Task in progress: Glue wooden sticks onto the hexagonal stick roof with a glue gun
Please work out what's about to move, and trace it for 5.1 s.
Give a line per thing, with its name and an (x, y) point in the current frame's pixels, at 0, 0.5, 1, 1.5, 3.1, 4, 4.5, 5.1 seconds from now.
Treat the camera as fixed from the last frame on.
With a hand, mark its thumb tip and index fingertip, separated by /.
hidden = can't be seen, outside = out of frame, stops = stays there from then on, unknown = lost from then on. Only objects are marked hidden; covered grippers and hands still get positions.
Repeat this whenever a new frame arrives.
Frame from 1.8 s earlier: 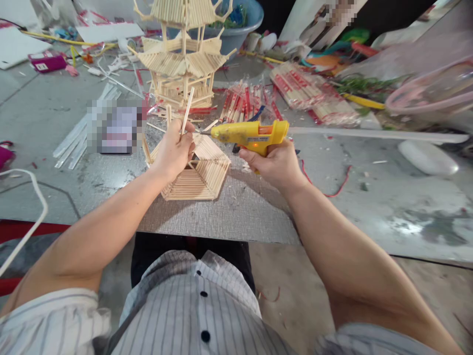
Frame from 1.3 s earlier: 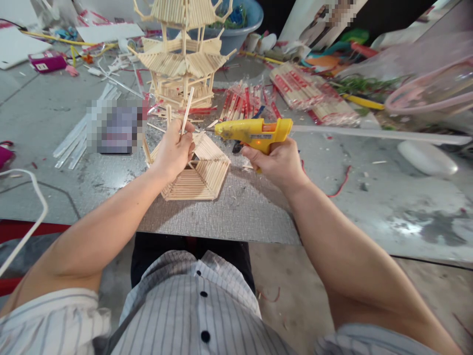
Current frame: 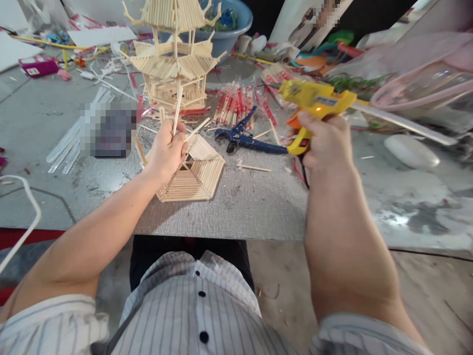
yellow hot glue gun: (316, 103) (323, 111) (266, 120) (253, 127) hidden (327, 143) stops
small bunch of wooden sticks: (177, 112) (178, 111) (180, 114) (181, 116) (183, 113) (215, 137) (222, 148) (222, 149)
left hand: (185, 135)/(185, 132) (186, 135)/(184, 132) (185, 138)/(185, 134) (187, 138)/(187, 135) (188, 138)/(188, 135) (209, 149)/(215, 154) (216, 157)/(204, 172) (217, 158)/(209, 173)
right hand: (293, 118)/(301, 114) (315, 112)/(315, 120) (255, 131)/(261, 137) (237, 140)/(253, 138) unknown

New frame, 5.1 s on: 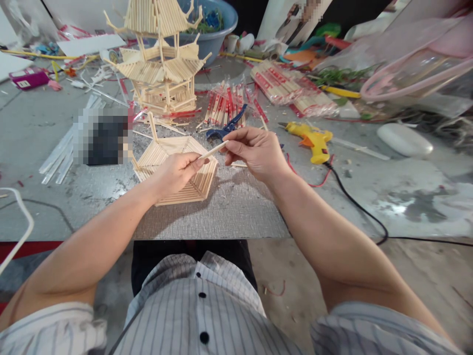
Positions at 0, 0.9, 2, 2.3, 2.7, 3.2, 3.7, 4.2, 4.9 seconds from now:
left hand: (207, 160)/(201, 175) (198, 154)/(199, 166) (199, 158)/(196, 172) (203, 158)/(202, 159) (199, 159)/(201, 149) (199, 158)/(203, 153) (200, 157)/(204, 155) (205, 157)/(204, 154) (201, 166)/(207, 170)

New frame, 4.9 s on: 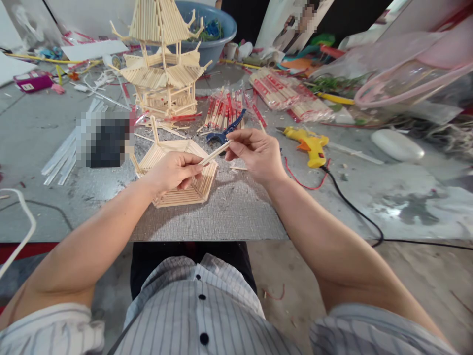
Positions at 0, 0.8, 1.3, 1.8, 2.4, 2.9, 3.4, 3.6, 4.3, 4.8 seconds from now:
yellow hot glue gun: (310, 143) (304, 141) (315, 119) (333, 84) (265, 124) (238, 147) stops
small bunch of wooden sticks: (214, 155) (182, 122) (183, 121) (187, 124) (190, 125) (193, 128) stops
left hand: (202, 169)/(208, 172) (180, 140)/(184, 141) (180, 141)/(185, 140) (183, 144)/(187, 143) (184, 145)/(188, 146) (186, 147)/(189, 150) stops
right hand: (226, 144)/(225, 139) (297, 147)/(307, 145) unknown

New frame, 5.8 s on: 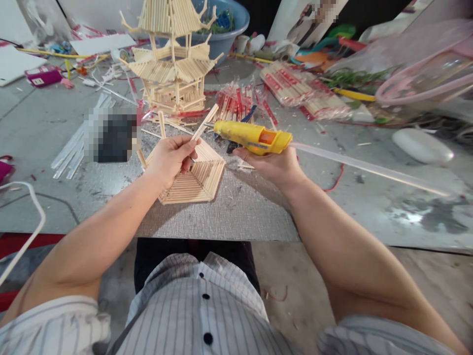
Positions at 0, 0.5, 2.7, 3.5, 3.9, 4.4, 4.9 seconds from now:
yellow hot glue gun: (253, 137) (256, 135) hidden (333, 146) stops
small bunch of wooden sticks: (205, 123) (204, 123) (206, 124) (208, 127) (212, 129) (215, 136) (224, 143)
single thin wooden stick: (246, 167) (246, 167) (246, 167) (260, 148) (248, 146) (244, 145) (244, 144)
left hand: (195, 143)/(198, 148) (195, 143)/(200, 147) (197, 144)/(201, 146) (198, 147)/(202, 148) (201, 147)/(205, 150) (206, 152)/(210, 157) (211, 159)/(218, 164)

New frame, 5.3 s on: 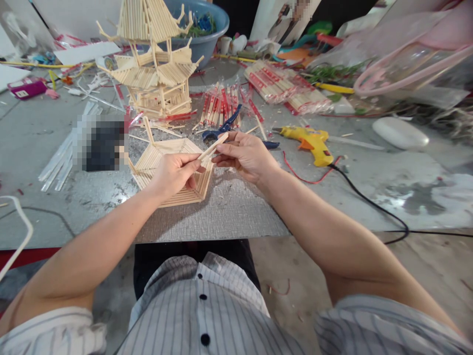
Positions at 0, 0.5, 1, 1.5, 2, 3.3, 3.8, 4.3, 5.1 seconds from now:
right hand: (213, 147)/(219, 141) (211, 145)/(218, 131) (212, 144)/(217, 129) (211, 144)/(218, 131) (212, 146)/(215, 133) (217, 140)/(212, 144) (221, 142)/(217, 136) (218, 139)/(219, 140) (215, 141)/(218, 144)

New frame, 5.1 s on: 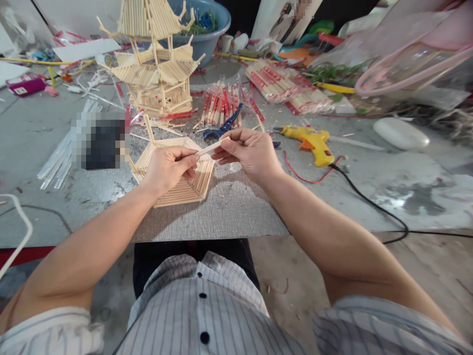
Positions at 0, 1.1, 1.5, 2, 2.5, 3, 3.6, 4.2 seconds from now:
small bunch of wooden sticks: (211, 148) (210, 147) (201, 145) (196, 153) (198, 164) (202, 174) stops
left hand: (200, 157)/(202, 160) (199, 155)/(201, 155) (195, 145)/(191, 142) (193, 143)/(192, 148) (200, 158)/(198, 158) (203, 176)/(204, 178) (203, 178)/(203, 180) (203, 179)/(202, 181)
right hand: (216, 140)/(219, 143) (214, 141)/(218, 142) (209, 150)/(212, 150) (202, 173)/(204, 169) (203, 176)/(201, 177) (202, 174)/(201, 173) (213, 157)/(212, 158) (221, 150)/(222, 151)

